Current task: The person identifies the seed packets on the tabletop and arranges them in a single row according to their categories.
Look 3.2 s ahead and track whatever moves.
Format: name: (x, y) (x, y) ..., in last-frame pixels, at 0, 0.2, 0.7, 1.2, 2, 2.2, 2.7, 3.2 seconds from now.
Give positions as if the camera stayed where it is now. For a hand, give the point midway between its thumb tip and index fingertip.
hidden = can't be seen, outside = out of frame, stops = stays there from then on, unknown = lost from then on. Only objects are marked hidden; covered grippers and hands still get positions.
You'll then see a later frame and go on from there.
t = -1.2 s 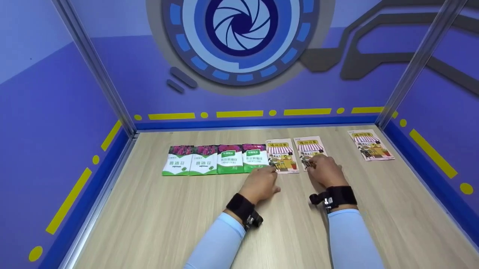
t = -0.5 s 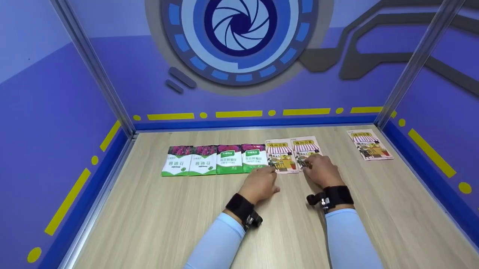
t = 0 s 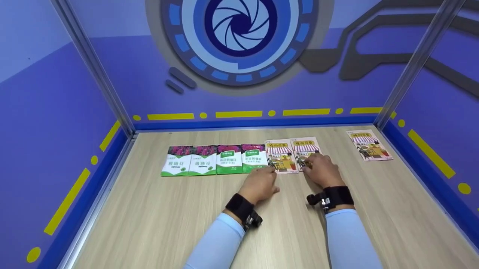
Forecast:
pink seed packet with striped awning: (370, 145) (370, 145) (370, 145) (370, 145) (355, 148) (349, 149) (338, 150) (335, 152)
left hand: (279, 186) (279, 185) (294, 182) (307, 184) unknown
right hand: (306, 167) (308, 166) (333, 161) (355, 161) (347, 165) (341, 163) (336, 164) (334, 166)

